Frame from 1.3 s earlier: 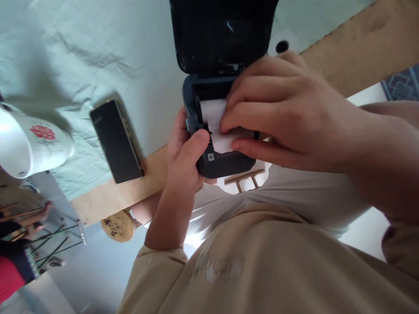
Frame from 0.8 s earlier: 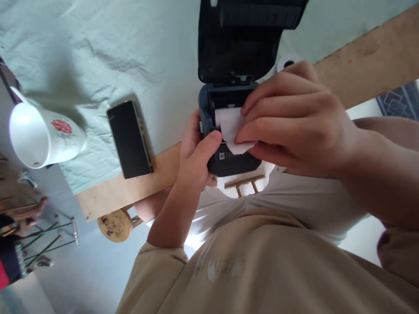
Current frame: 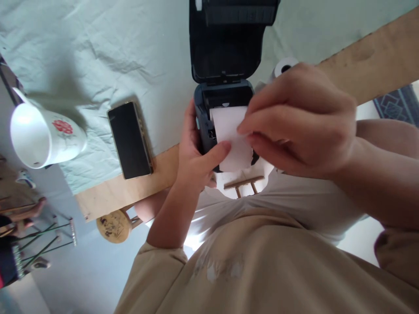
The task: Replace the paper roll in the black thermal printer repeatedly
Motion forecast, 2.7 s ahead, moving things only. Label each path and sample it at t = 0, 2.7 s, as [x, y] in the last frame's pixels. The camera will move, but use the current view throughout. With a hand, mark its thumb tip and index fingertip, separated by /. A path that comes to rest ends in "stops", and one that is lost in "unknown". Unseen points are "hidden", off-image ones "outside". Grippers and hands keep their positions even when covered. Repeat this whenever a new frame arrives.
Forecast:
black thermal printer: [226, 122] [226, 131]
thin white paper roll with wide black core: [230, 126] [225, 167]
left hand: [232, 136]/[203, 98] [217, 135]/[211, 102]
right hand: [252, 143]/[241, 130] [242, 139]/[226, 99]

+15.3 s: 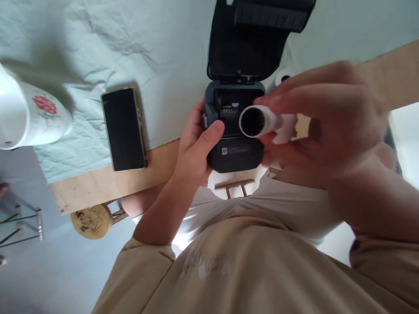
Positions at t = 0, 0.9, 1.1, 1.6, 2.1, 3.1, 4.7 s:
black thermal printer: [236, 122] [238, 125] [239, 125] [240, 124] [239, 127] [251, 133] [250, 146]
thin white paper roll with wide black core: [265, 122] [244, 129] [244, 130] [245, 159] [239, 162] [248, 165] hidden
left hand: [222, 115]/[223, 104] [242, 148]/[212, 85] [240, 149]/[209, 87] [237, 145]/[205, 88] [231, 134]/[222, 108] [244, 137]/[242, 120] [248, 153]/[249, 134]
right hand: [260, 128]/[250, 106] [270, 143]/[268, 133] unknown

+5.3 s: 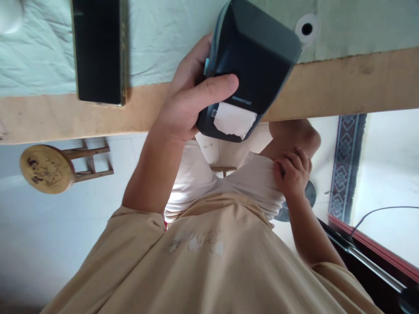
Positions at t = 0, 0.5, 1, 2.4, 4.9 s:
black thermal printer: [247, 72] [246, 66] [243, 66] [231, 63] [224, 58]
left hand: [237, 82]/[245, 48] [238, 84]/[241, 47] [236, 86]/[243, 47] [230, 80]/[230, 41] [228, 79]/[229, 36]
right hand: [275, 165]/[276, 162] [262, 190]/[267, 192] unknown

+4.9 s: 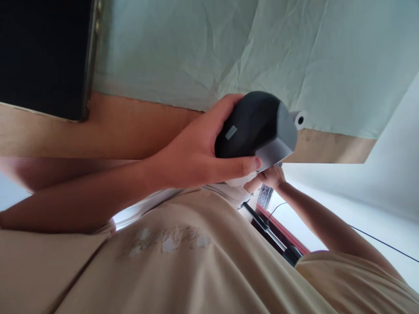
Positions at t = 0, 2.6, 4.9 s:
right hand: [258, 174]/[264, 171] [258, 164]/[263, 161] [258, 162]/[263, 160]

